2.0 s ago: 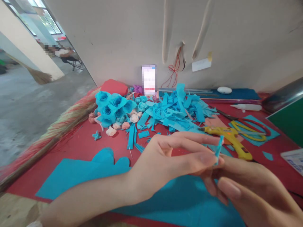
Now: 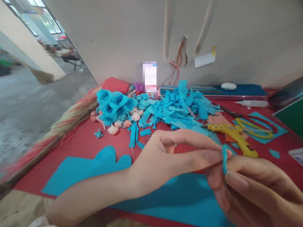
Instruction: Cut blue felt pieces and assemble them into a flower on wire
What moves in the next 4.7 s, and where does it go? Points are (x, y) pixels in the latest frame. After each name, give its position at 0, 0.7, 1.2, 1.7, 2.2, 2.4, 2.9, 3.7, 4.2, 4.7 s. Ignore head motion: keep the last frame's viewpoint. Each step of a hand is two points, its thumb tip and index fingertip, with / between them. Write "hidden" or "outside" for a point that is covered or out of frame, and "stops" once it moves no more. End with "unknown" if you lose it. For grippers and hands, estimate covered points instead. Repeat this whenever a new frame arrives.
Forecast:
wire stem with blue felt tip: (224, 161) (223, 161) (221, 160) (219, 162) (218, 161) (218, 161) (221, 160) (220, 156) (220, 156) (219, 159)
left hand: (223, 157)/(237, 163) (223, 160)/(234, 164) (218, 159)/(229, 166) (217, 161)/(220, 166) (216, 160)/(219, 168) (217, 161)/(222, 166) (219, 160)/(229, 161) (217, 157)/(229, 166) (217, 158)/(228, 164) (219, 166)/(222, 175)

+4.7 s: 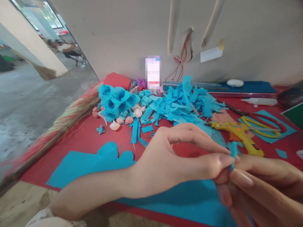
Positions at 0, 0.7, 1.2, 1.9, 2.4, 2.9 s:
wire stem with blue felt tip: (233, 157) (232, 162) (230, 161) (231, 165) (230, 167) (233, 162)
left hand: (232, 164)/(237, 175) (233, 168)/(234, 179) (229, 165)/(232, 171) (230, 164)/(230, 178) (227, 160)/(222, 178) (232, 166)/(228, 175)
right hand: (230, 174)/(224, 201) (229, 176)/(231, 215) (231, 186)/(235, 226) (231, 187)/outside (227, 174)/outside (248, 183)/(221, 199)

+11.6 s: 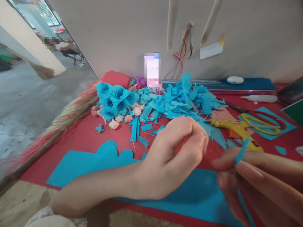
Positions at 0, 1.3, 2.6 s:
wire stem with blue felt tip: (241, 154) hidden (222, 122)
left hand: (200, 136)/(203, 160) (220, 141)/(218, 143) (180, 123)/(184, 124)

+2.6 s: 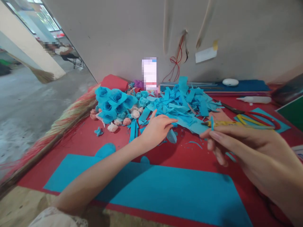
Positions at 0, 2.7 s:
wire stem with blue felt tip: (213, 125) (212, 155)
left hand: (176, 125)/(180, 126) (212, 154)/(210, 157)

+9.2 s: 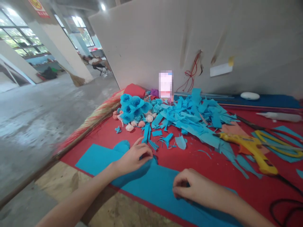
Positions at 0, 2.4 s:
blue felt petal: (152, 162) (221, 140)
left hand: (151, 157)/(152, 159) (229, 146)/(234, 148)

